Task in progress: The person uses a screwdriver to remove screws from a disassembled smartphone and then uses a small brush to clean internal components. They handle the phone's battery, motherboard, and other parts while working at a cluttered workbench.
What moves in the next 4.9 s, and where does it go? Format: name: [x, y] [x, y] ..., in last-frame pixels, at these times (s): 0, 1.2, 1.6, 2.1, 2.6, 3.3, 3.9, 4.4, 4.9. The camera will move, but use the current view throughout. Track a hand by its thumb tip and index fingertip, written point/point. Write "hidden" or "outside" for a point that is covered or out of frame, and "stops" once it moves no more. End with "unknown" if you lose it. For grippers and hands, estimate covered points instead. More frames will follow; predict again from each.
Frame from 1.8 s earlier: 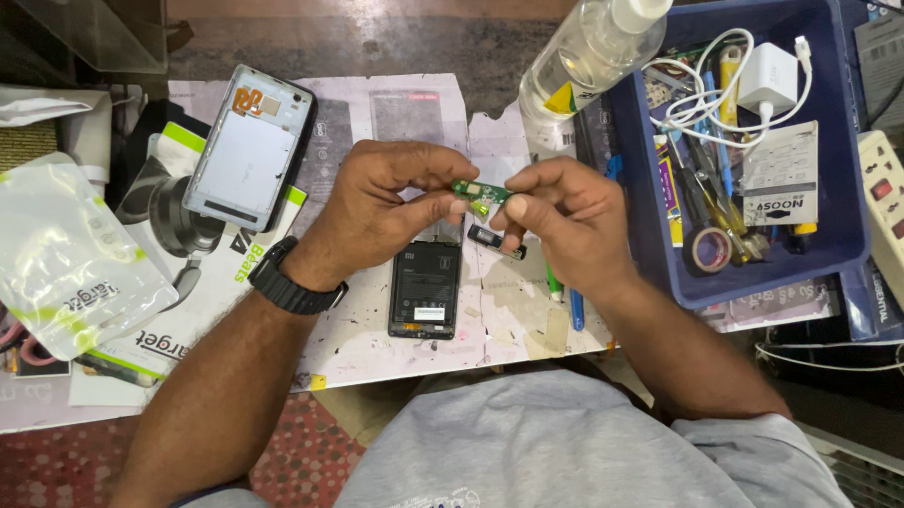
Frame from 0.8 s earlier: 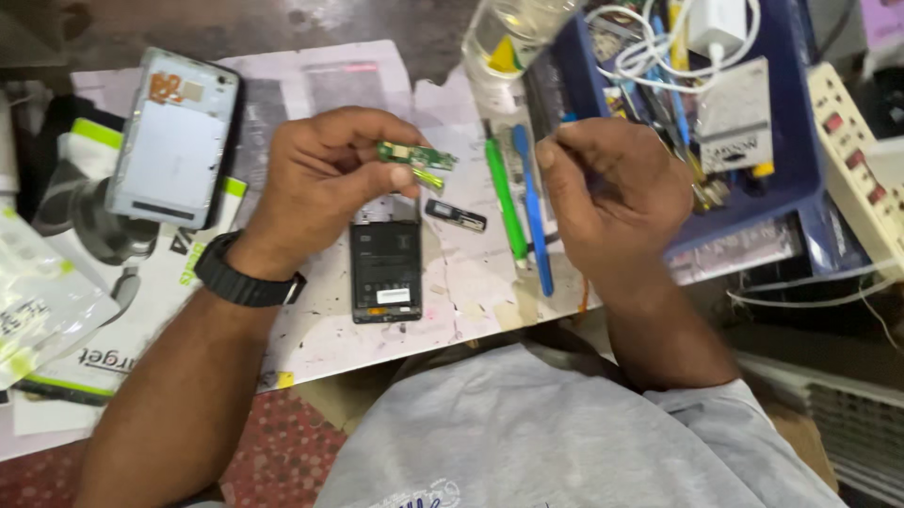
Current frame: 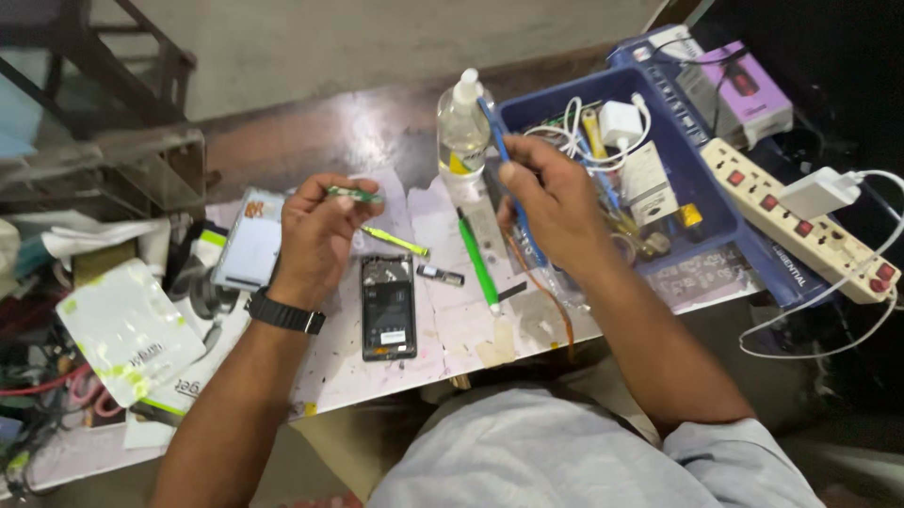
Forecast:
small green circuit board: [353, 195] hidden hidden [382, 191] [395, 201] [404, 212] stops
blue toothbrush: [508, 167] [538, 160] [538, 182] [447, 251] [429, 196] [440, 218] [459, 212] [426, 214] [429, 215]
left hand: [348, 198]/[351, 184] [497, 16]/[482, 20] outside/[444, 12] [380, 181]/[386, 177] [393, 204]/[397, 198] [398, 220]/[406, 202] [394, 220]/[399, 199] stops
right hand: [506, 175]/[494, 151] [520, 137]/[515, 98] [529, 140]/[512, 106] [453, 244]/[433, 207] [419, 224]/[422, 191] [443, 236]/[437, 193] [473, 236]/[457, 196] [456, 227]/[432, 202] [457, 235]/[432, 209]

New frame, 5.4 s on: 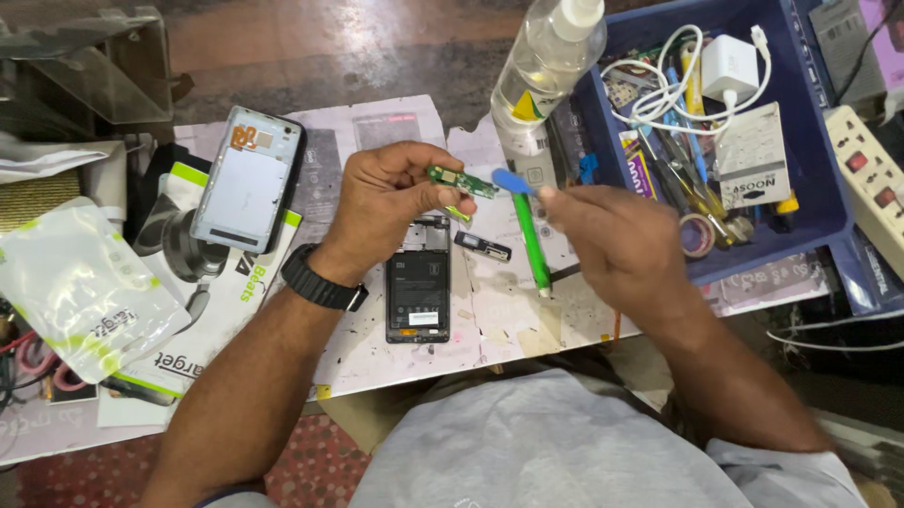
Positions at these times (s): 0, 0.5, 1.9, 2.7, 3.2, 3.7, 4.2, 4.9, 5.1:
small green circuit board: [462, 182] [462, 182] [483, 200] [464, 180] [466, 172] [463, 175] [445, 175] [459, 183] [457, 179]
blue toothbrush: [552, 200] [535, 219] [511, 198] [511, 192] [517, 198] [498, 186] [507, 190] [473, 197] [469, 204]
left hand: [454, 192]/[459, 169] [455, 193]/[459, 170] [470, 206]/[479, 188] [455, 188]/[459, 165] [452, 185]/[457, 159] [453, 186]/[459, 162] [449, 187]/[451, 161] [451, 192]/[455, 169] [453, 192]/[457, 169]
right hand: [562, 221]/[541, 200] [559, 224]/[539, 204] [530, 220]/[506, 197] [534, 217]/[515, 188] [528, 216]/[510, 186] [521, 219]/[493, 188] [527, 218]/[496, 185] [511, 219]/[472, 196] [510, 218]/[473, 195]

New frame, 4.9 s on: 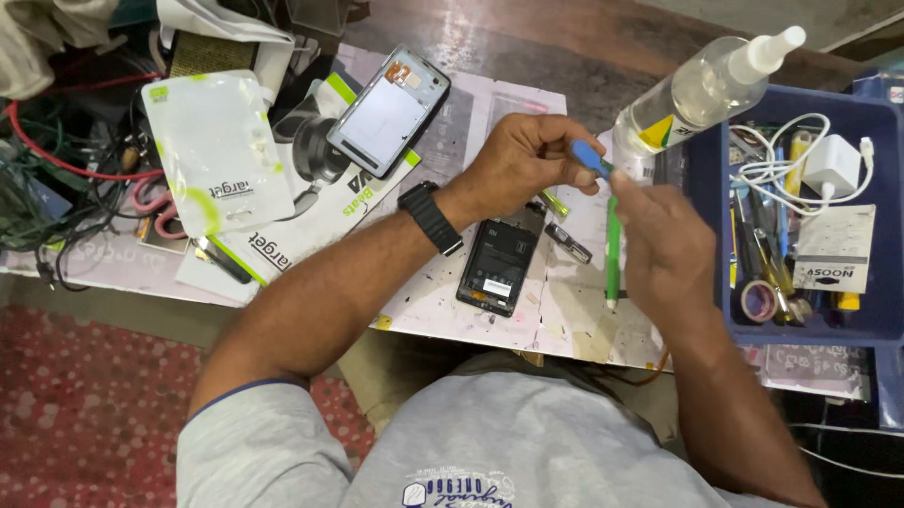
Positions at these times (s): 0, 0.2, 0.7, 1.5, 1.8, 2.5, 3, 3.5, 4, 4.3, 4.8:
small green circuit board: [599, 168] [599, 164] [600, 161] [603, 158] [606, 149] [602, 143] [597, 140] [602, 148] [601, 154] stops
blue toothbrush: [616, 182] [612, 186] [638, 177] [656, 181] [645, 199] [679, 187] [675, 187] [685, 198] [666, 196] [686, 195] [667, 201]
left hand: [587, 175]/[601, 155] [590, 175]/[603, 155] [590, 165]/[605, 146] [594, 164]/[607, 143] [593, 154]/[604, 132] [591, 152]/[601, 130] [590, 150]/[600, 128] [592, 153]/[602, 132] [591, 162]/[605, 140] stops
right hand: [640, 213]/[621, 179] [642, 212]/[625, 178] [651, 209]/[635, 170] [670, 217]/[660, 173] [663, 226]/[660, 182] [680, 227]/[679, 183] [680, 229]/[679, 185] [691, 231]/[691, 185] [686, 222]/[676, 179] [700, 225]/[694, 186] [691, 231]/[684, 195]

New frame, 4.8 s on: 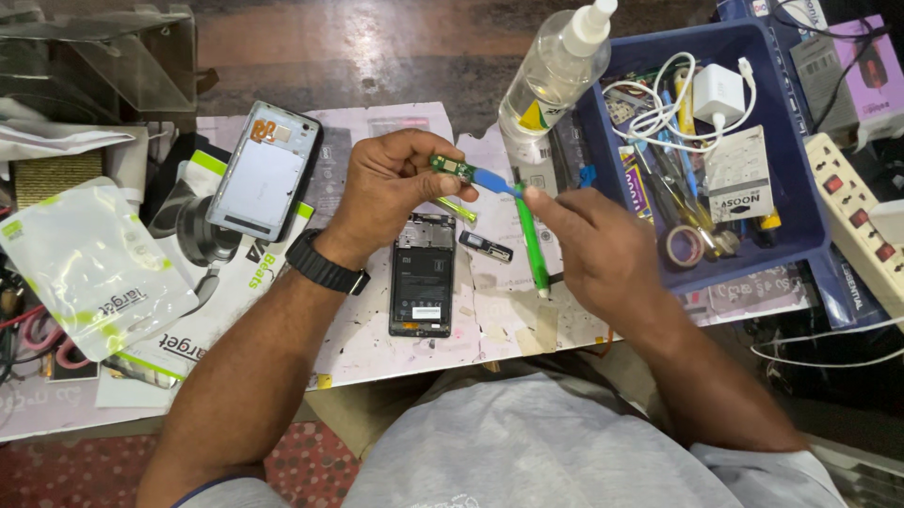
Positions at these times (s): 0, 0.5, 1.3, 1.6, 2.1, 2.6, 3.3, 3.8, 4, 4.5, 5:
small green circuit board: [459, 169] [458, 169] [464, 179] [469, 186] [470, 183] [468, 187] [467, 191] [428, 237] [437, 243] [437, 244] [423, 203]
blue toothbrush: [528, 199] [532, 192] [509, 187] [500, 192] [505, 190] [501, 201] [492, 204] [498, 240] [492, 245] [497, 233] [496, 233]
left hand: [455, 181]/[459, 159] [456, 182]/[460, 159] [458, 189]/[463, 166] [459, 193]/[466, 173] [461, 191]/[470, 173] [458, 191]/[468, 174] [453, 200]/[459, 177] [420, 247]/[422, 222] [429, 253]/[431, 228] [424, 253]/[422, 229] [422, 218]/[419, 191]
right hand: [563, 220]/[538, 191] [559, 222]/[530, 190] [540, 217]/[509, 185] [535, 221]/[501, 189] [534, 220]/[499, 189] [528, 219]/[495, 189] [529, 230]/[497, 205] [529, 251]/[489, 234] [524, 255]/[477, 245] [523, 244]/[492, 228] [534, 247]/[506, 223]

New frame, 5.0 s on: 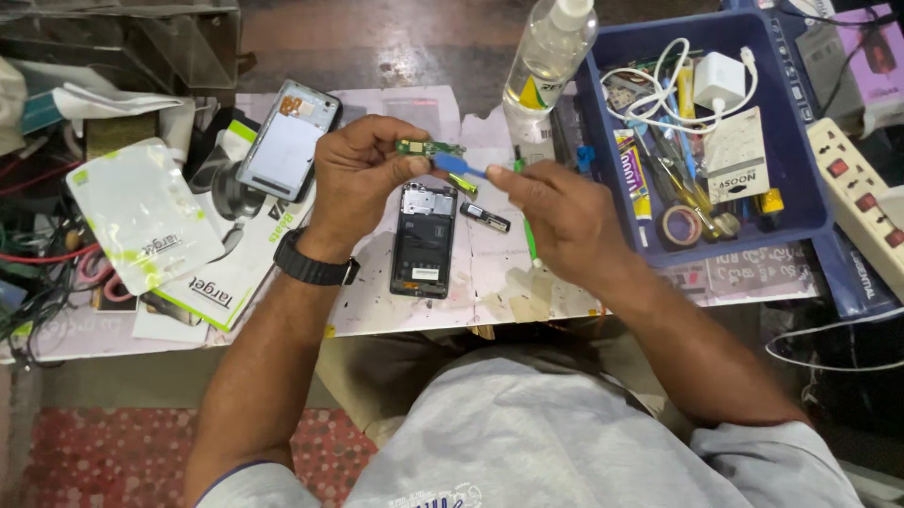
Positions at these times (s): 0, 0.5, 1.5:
right hand: [528, 197]/[501, 165] [514, 188]/[486, 156] [507, 183]/[480, 150]

